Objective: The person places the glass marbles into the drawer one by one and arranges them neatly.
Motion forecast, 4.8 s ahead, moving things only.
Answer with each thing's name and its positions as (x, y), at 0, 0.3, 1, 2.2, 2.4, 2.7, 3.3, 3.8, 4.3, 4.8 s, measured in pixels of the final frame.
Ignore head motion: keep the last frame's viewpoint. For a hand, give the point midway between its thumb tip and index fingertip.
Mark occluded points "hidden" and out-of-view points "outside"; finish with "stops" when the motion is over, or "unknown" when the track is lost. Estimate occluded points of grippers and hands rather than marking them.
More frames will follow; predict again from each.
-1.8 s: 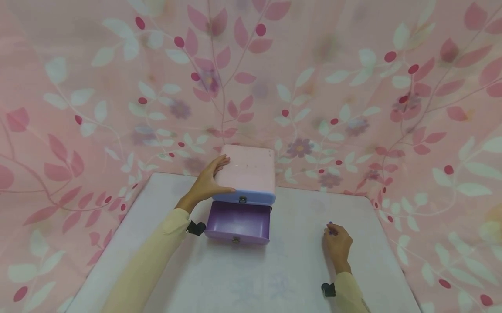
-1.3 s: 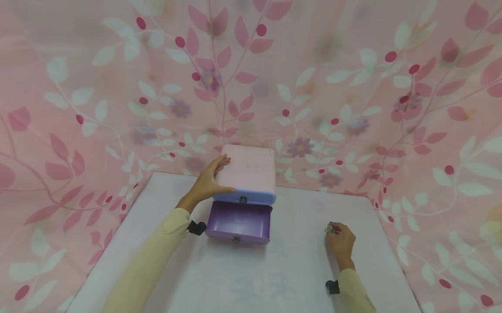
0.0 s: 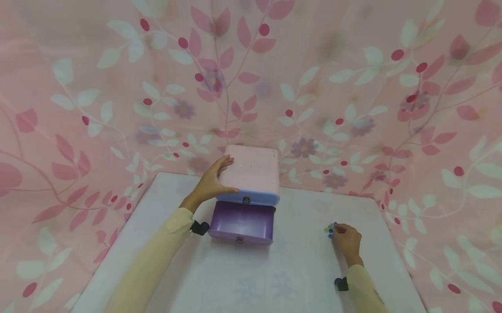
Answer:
clear greenish glass marble: hidden hidden (331, 226) (332, 221) (330, 218) (325, 215) (309, 207) (296, 204) (282, 205) (277, 207)
right hand: (335, 231) (335, 231) (332, 230) (332, 223) (330, 220) (325, 217) (309, 209) (296, 206) (281, 207) (277, 210)

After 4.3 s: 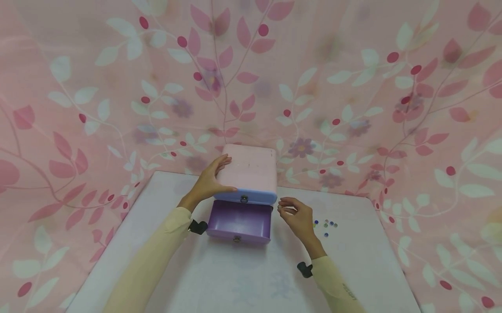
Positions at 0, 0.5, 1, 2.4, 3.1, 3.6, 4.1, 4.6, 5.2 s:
clear greenish glass marble: (279, 204) (275, 206) (269, 212) (248, 225) (249, 230) hidden hidden hidden hidden
right hand: (279, 206) (275, 209) (268, 214) (248, 229) (248, 232) (248, 224) (248, 221) (254, 220) (282, 213)

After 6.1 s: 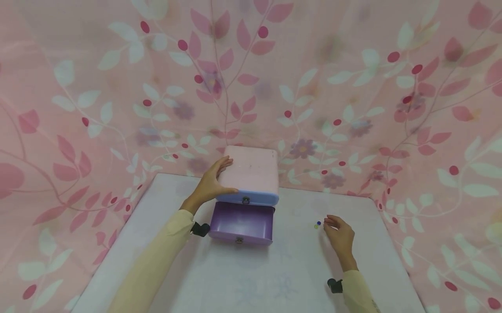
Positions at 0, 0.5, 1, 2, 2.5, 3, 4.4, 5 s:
blue glass marble: hidden hidden (329, 234) (328, 234) (325, 230) (318, 221) (281, 210) (268, 213)
right hand: (325, 221) (329, 229) (330, 232) (328, 233) (327, 228) (321, 218) (283, 209) (268, 214)

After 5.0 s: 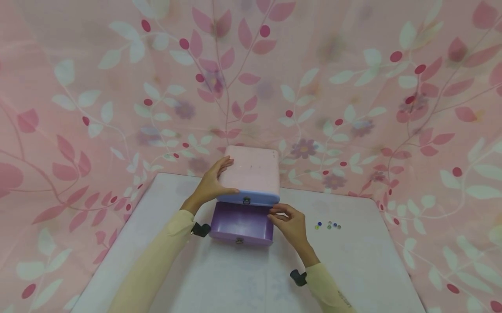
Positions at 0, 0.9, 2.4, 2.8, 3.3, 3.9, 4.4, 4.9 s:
blue glass marble: (269, 214) (258, 225) (247, 233) (244, 233) hidden hidden hidden hidden
right hand: (270, 214) (256, 225) (246, 237) (244, 238) (244, 237) (243, 232) (248, 222) (275, 212)

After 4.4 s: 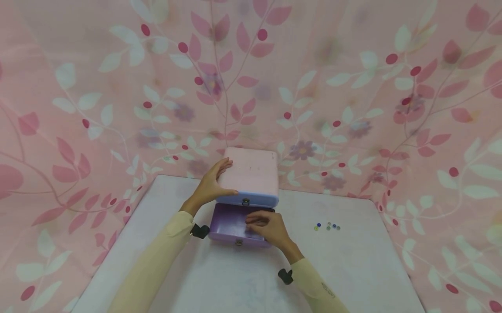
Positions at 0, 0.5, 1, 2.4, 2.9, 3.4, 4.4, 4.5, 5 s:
right hand: (246, 223) (273, 213) (302, 211) (327, 228) (323, 229) (318, 227) (315, 221) (314, 220) (311, 220)

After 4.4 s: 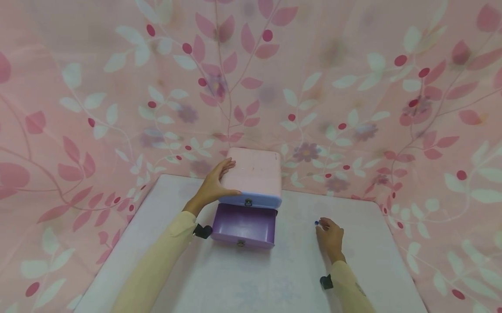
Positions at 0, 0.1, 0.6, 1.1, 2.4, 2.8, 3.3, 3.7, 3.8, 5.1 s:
dark blue glass marble: (317, 223) (317, 223) (316, 222) (318, 219) (284, 208) (281, 210) (271, 215) (263, 219) (260, 219) (254, 221)
right hand: (318, 223) (318, 223) (315, 222) (317, 220) (285, 207) (281, 210) (271, 217) (262, 221) (260, 221) (253, 222)

